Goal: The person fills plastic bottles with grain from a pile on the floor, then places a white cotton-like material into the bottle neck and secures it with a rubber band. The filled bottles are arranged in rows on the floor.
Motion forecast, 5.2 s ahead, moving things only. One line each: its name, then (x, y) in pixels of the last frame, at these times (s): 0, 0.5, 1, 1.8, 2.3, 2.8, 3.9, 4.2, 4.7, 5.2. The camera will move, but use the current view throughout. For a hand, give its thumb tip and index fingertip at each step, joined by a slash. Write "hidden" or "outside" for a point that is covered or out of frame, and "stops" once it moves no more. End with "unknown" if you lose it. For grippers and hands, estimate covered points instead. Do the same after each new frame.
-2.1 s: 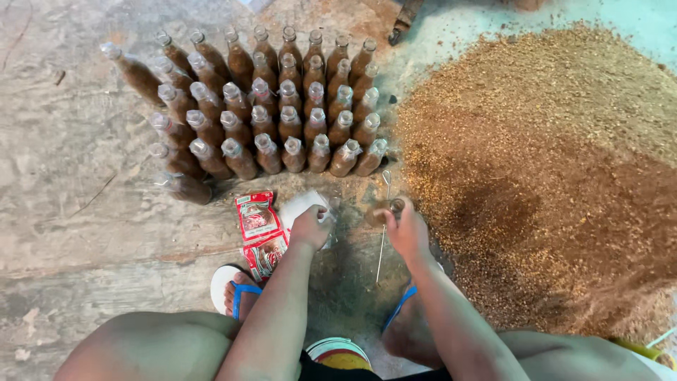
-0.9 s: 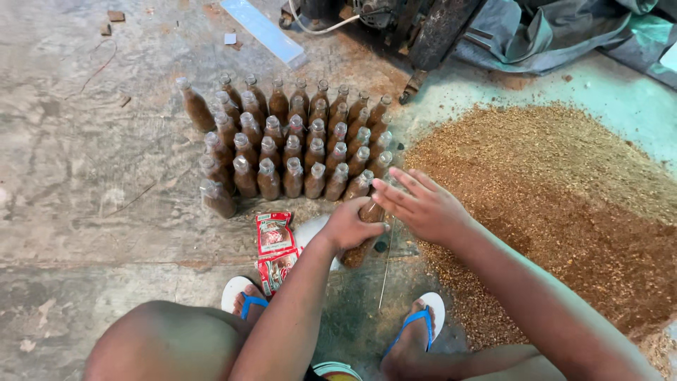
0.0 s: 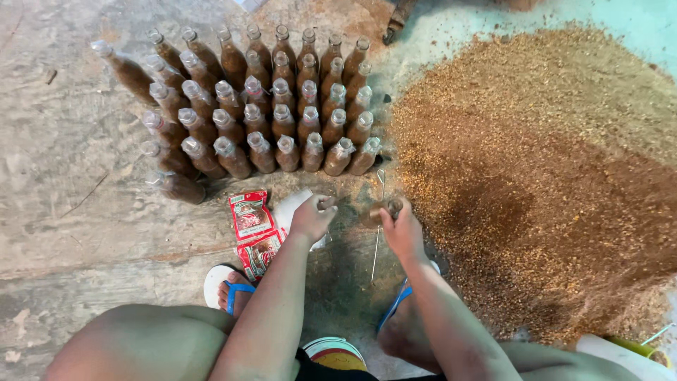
grain-filled bottle: (382, 212) (376, 209) (358, 193) (358, 198) (358, 198) (358, 198) (370, 196) (371, 198) (373, 198) (341, 195)
small clear plastic sheet: hidden hidden hidden (298, 221) (302, 213) (363, 204) (372, 191) (372, 192) (374, 192) (343, 183)
left hand: (335, 209)/(330, 201) (322, 209)/(318, 202) (290, 213)/(291, 211) (283, 232)/(282, 229) (303, 234)/(297, 215) (351, 194)/(344, 179) (386, 192)/(386, 183) (386, 195)/(381, 193) (381, 199)/(381, 191) (357, 190)/(348, 189)
right hand: (380, 211)/(394, 206) (378, 212)/(392, 203) (359, 193)/(374, 180) (307, 235)/(307, 231) (307, 232)/(305, 229) (394, 203)/(389, 207) (380, 194)/(381, 194) (386, 201)/(378, 188) (368, 190)/(374, 179) (367, 192)/(366, 187)

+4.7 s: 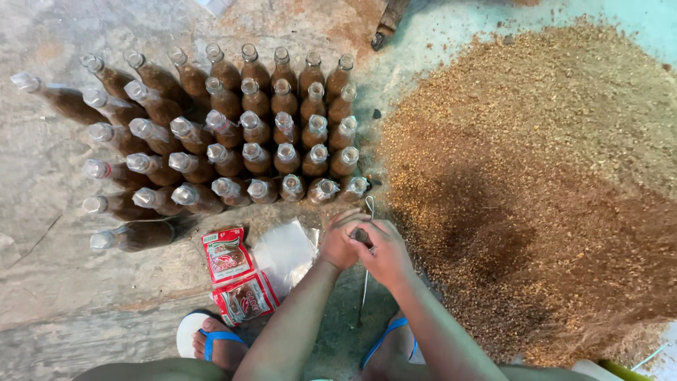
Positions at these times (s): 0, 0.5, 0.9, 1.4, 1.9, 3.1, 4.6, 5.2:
grain-filled bottle: (359, 235) (323, 231) (254, 256) (274, 254) (263, 260) (338, 283) (309, 301) (323, 295)
small clear plastic sheet: (359, 234) (324, 224) (252, 253) (273, 254) (262, 260) (354, 294) (308, 285) (351, 307)
yellow rubber band: hidden hidden hidden hidden hidden (348, 311) (380, 296) (345, 335)
left hand: (367, 238)/(367, 228) (340, 231)/(330, 229) (270, 257)/(264, 257) (285, 260)/(279, 260) (280, 265)/(272, 269) (356, 306)/(348, 292) (335, 307)/(318, 301) (357, 319)/(339, 315)
right hand: (351, 237)/(358, 224) (352, 231)/(351, 223) (311, 289)/(316, 284) (318, 290)/(322, 280) (305, 291)/(313, 294) (345, 334)/(348, 309) (454, 316)/(453, 323) (322, 363)/(336, 307)

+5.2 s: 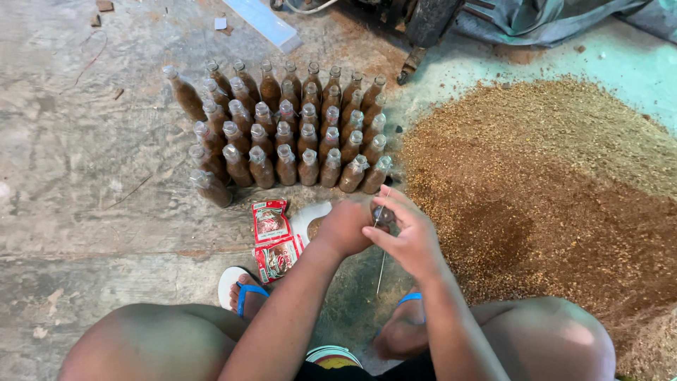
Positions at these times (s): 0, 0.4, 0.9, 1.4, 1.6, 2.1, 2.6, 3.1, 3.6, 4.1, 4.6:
grain-filled bottle: (360, 220) (345, 234) (371, 230) (361, 251) (361, 252) (359, 244) (360, 248) (336, 265) (302, 175) (256, 54) (257, 82)
small clear plastic sheet: (383, 214) (382, 217) (380, 221) (377, 216) (379, 214) (381, 224) (384, 225) (360, 229) (308, 147) (263, 26) (257, 64)
yellow rubber band: (381, 216) (388, 215) (397, 213) (404, 212) (396, 219) hidden hidden hidden hidden hidden hidden
left hand: (388, 220)/(373, 224) (400, 240)/(381, 242) (398, 235)/(379, 232) (390, 237)/(380, 234) (390, 235)/(380, 234) (392, 243)/(387, 220) (390, 253)/(388, 196) (369, 264)/(375, 199) (329, 181)/(315, 112) (234, 109)/(233, 107) (236, 111)/(237, 110)
right hand: (364, 233)/(376, 198) (389, 243)/(368, 211) (390, 198)/(385, 206) (436, 200)/(420, 195) (413, 210)/(410, 197) (381, 239)/(380, 215) (377, 246)/(375, 223) (355, 245)/(355, 231) (297, 167)/(302, 145) (254, 39)/(262, 26) (252, 76)/(257, 61)

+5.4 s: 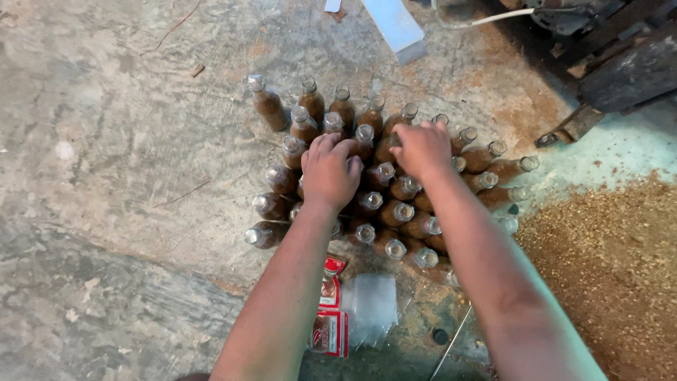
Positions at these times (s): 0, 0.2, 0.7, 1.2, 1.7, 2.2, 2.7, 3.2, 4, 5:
grain-filled bottle: (391, 143) (399, 136) (537, 218) (500, 380) (472, 350) (462, 351) (449, 331) (437, 346) (434, 322) (434, 322)
red rubber band packet: (329, 332) (329, 332) (329, 332) (329, 332) (329, 332) (329, 332) (329, 332) (329, 332) (351, 335) outside
left hand: (356, 158)/(354, 145) (358, 155)/(358, 139) (544, 315)/(544, 226) outside/(489, 353) (426, 343)/(422, 318) (416, 330)/(414, 308) (386, 310)/(385, 297) (335, 317)/(336, 302) (341, 352)/(347, 309) outside
right hand: (395, 150)/(395, 134) (411, 139)/(413, 121) (577, 308)/(591, 242) outside (490, 380)/(502, 370) (479, 379)/(495, 365) (457, 361)/(471, 345) (438, 364)/(446, 362) (369, 333)/(364, 325) outside

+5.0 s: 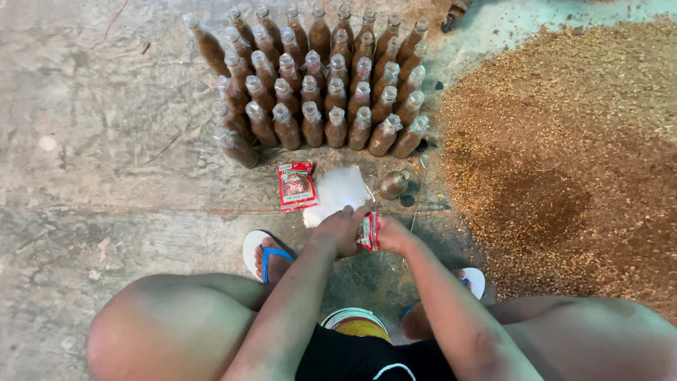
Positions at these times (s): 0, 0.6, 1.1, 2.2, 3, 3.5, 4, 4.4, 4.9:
red rubber band packet: (366, 231) (335, 220) (314, 208) (299, 207) stops
small clear plastic sheet: hidden hidden (349, 195) (389, 177) (407, 175) (401, 179) (403, 182) (396, 159) (389, 166)
left hand: (360, 247)/(365, 209) (322, 219)/(331, 210) (306, 206)/(311, 197) (374, 177)/(371, 172) (418, 179)/(413, 169) (416, 179)/(410, 177) (416, 180)/(411, 176) (406, 163)/(397, 163) (398, 173)/(389, 173)
right hand: (361, 241)/(363, 241) (382, 235)/(381, 238) (359, 209)/(359, 204) (408, 175)/(403, 181) (413, 178)/(409, 180) (409, 185)/(408, 184) (407, 191)/(409, 186) (389, 228)/(389, 227) (387, 232)/(386, 231)

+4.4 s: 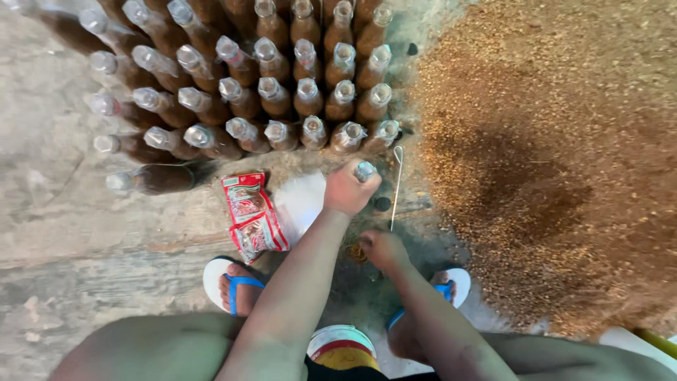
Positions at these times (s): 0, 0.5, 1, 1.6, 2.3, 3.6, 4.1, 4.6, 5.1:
grain-filled bottle: (360, 180) (352, 196) (360, 208) (372, 225) (384, 243) (383, 267) (372, 269) (381, 265) (372, 266)
small clear plastic sheet: (364, 170) (355, 193) (363, 212) (377, 238) (399, 259) (399, 257) (369, 254) (370, 240) (378, 247)
yellow rubber band: hidden hidden (387, 231) (393, 245) (397, 262) hidden (422, 276) (442, 286) (385, 297)
left hand: (376, 176)/(366, 175) (366, 203)/(356, 200) (382, 229)/(367, 219) (397, 257)/(373, 239) (407, 282)/(386, 261) (418, 284)/(413, 262) (401, 274)/(384, 278) (407, 263)/(393, 262) (404, 265)/(392, 266)
right hand: (365, 239)/(365, 235) (363, 244)/(363, 240) (394, 244)/(393, 227) (401, 247)/(410, 230) (386, 292)/(395, 252) (393, 291)/(389, 244) (449, 295)/(462, 297) (560, 329)/(538, 339) (432, 333)/(395, 304)

